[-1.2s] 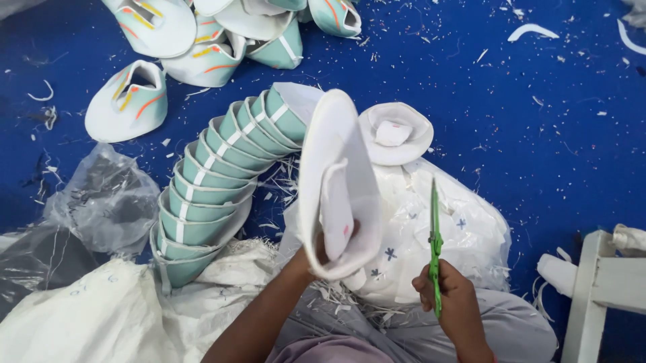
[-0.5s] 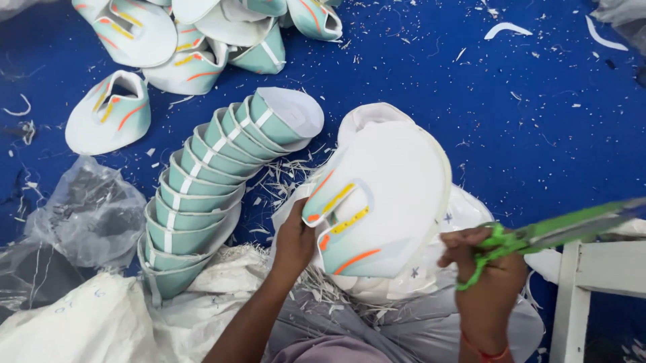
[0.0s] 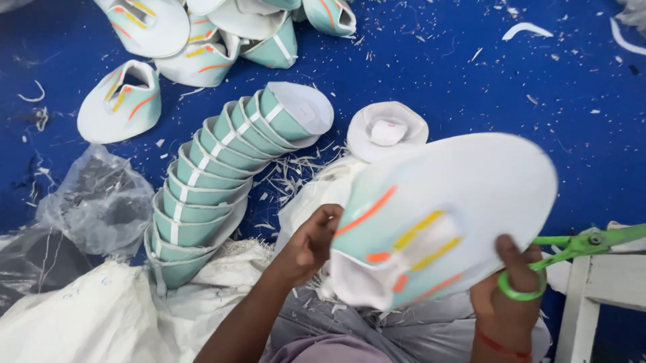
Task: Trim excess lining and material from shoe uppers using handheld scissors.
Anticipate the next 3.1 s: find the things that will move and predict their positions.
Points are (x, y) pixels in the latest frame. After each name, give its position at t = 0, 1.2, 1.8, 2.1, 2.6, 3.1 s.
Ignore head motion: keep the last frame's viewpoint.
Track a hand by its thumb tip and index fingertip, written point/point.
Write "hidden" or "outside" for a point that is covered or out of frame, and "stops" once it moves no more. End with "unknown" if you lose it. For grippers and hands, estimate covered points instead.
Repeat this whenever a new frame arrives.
white and mint shoe upper: (439, 217) (380, 185) (381, 181) (379, 181) (375, 181) (374, 193)
green scissors: (583, 245) (429, 233) (378, 271) (377, 263) (371, 260) (413, 248)
left hand: (310, 258)/(347, 215) (378, 215)/(369, 194) (338, 178)/(342, 184) (337, 180)/(343, 186) (328, 178)/(336, 186) (332, 187)/(342, 199)
right hand: (495, 243)/(507, 213) (376, 254)/(394, 249) (402, 324)/(373, 328) (407, 305)/(380, 324) (402, 310)/(376, 324) (373, 279)/(378, 267)

